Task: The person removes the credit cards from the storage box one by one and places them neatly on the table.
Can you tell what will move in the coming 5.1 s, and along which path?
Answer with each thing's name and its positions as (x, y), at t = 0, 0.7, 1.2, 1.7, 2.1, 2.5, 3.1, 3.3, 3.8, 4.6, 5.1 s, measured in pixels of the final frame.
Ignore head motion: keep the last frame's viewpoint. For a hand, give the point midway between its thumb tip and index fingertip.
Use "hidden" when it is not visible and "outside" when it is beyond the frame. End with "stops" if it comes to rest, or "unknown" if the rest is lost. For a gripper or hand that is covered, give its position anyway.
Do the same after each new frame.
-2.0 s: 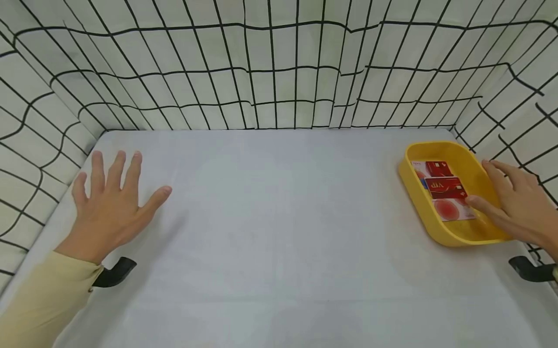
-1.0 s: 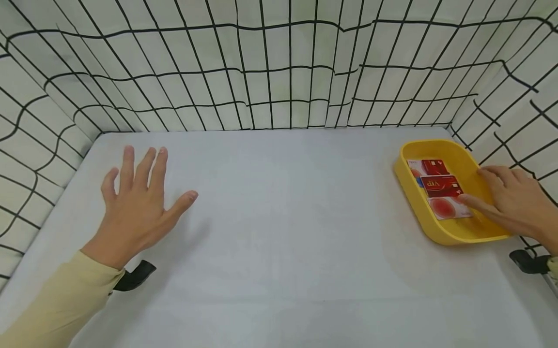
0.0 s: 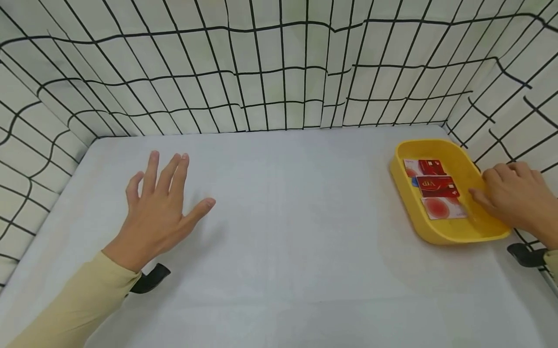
yellow plastic storage box: (448, 191) (445, 194) (441, 196) (437, 198) (433, 200) (429, 201) (423, 202) (422, 203) (418, 204) (410, 206) (404, 208)
red VIP card: (438, 187) (435, 190) (433, 192) (429, 194) (425, 196) (422, 196) (416, 197) (415, 198) (412, 200) (405, 202) (400, 204)
right hand: (470, 189) (471, 191) (466, 194) (460, 197) (456, 197) (450, 199) (442, 201) (441, 201) (437, 204) (429, 209) (423, 212)

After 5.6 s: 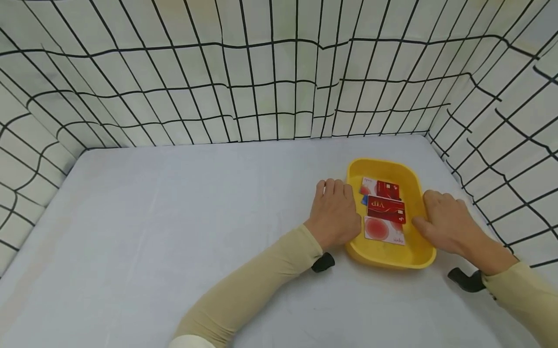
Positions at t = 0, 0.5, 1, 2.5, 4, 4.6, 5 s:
yellow plastic storage box: (389, 214) (382, 214) (373, 213) (342, 210) (310, 209) (302, 209) (302, 210)
red VIP card: (386, 210) (380, 210) (372, 210) (342, 206) (312, 205) (304, 203) (304, 203)
left hand: (338, 204) (331, 204) (323, 204) (295, 205) (261, 211) (251, 213) (250, 213)
right hand: (406, 213) (399, 214) (391, 213) (360, 207) (329, 203) (320, 202) (320, 202)

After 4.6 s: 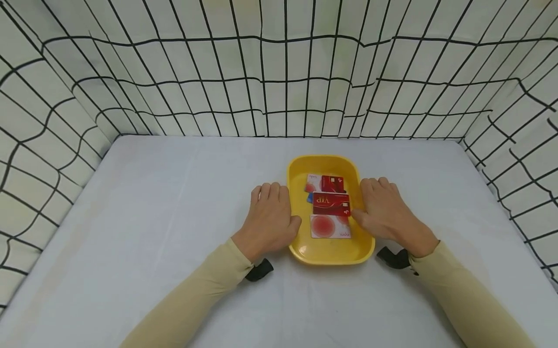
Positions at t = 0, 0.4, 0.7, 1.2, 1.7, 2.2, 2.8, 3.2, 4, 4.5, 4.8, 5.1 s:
left hand: (278, 209) (277, 209) (276, 208) (276, 208) (278, 189) (296, 168) (317, 162) (333, 164) (331, 183) (330, 187) (330, 191) (330, 197)

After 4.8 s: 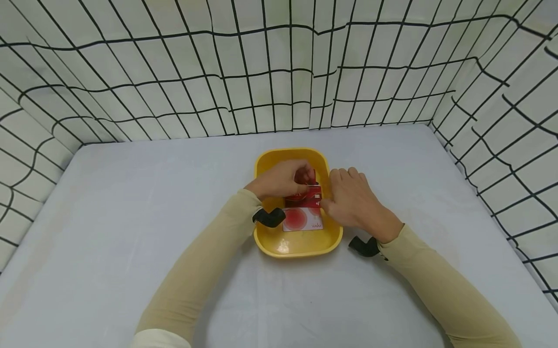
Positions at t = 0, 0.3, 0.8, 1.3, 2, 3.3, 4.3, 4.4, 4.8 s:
left hand: (300, 185) (301, 190) (300, 190) (300, 192) (299, 191) (293, 185) (288, 184) stops

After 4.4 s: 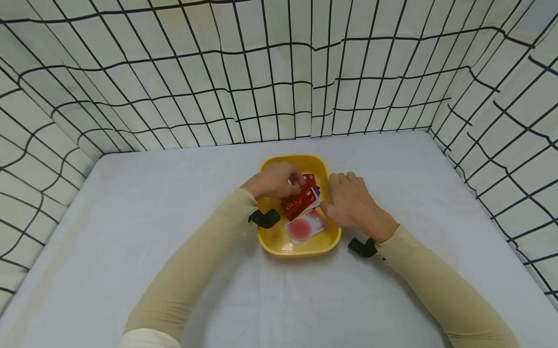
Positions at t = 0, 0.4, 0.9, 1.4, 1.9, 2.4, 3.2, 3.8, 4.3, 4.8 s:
red VIP card: (300, 202) (301, 199) (298, 198) (294, 195) (288, 193) (276, 190) (255, 181) (237, 173) (232, 175) (229, 176)
left hand: (290, 188) (291, 185) (287, 187) (280, 184) (271, 182) (257, 179) (234, 170) (216, 163) (211, 165) (208, 168)

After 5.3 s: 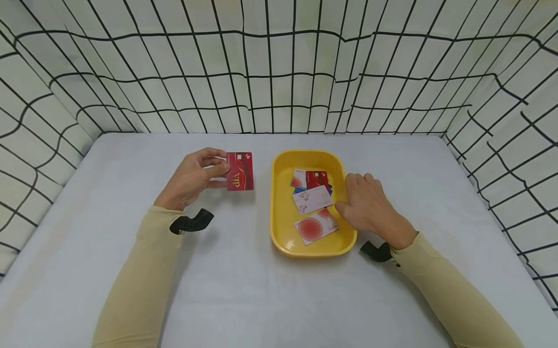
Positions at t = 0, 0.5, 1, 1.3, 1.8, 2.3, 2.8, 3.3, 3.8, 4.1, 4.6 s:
red VIP card: (240, 171) (238, 175) (237, 178) (239, 181) (243, 184) (244, 185) stops
left hand: (219, 161) (218, 165) (218, 169) (220, 172) (225, 174) (225, 175) (226, 176) (226, 176) (222, 175) (222, 175) (222, 167)

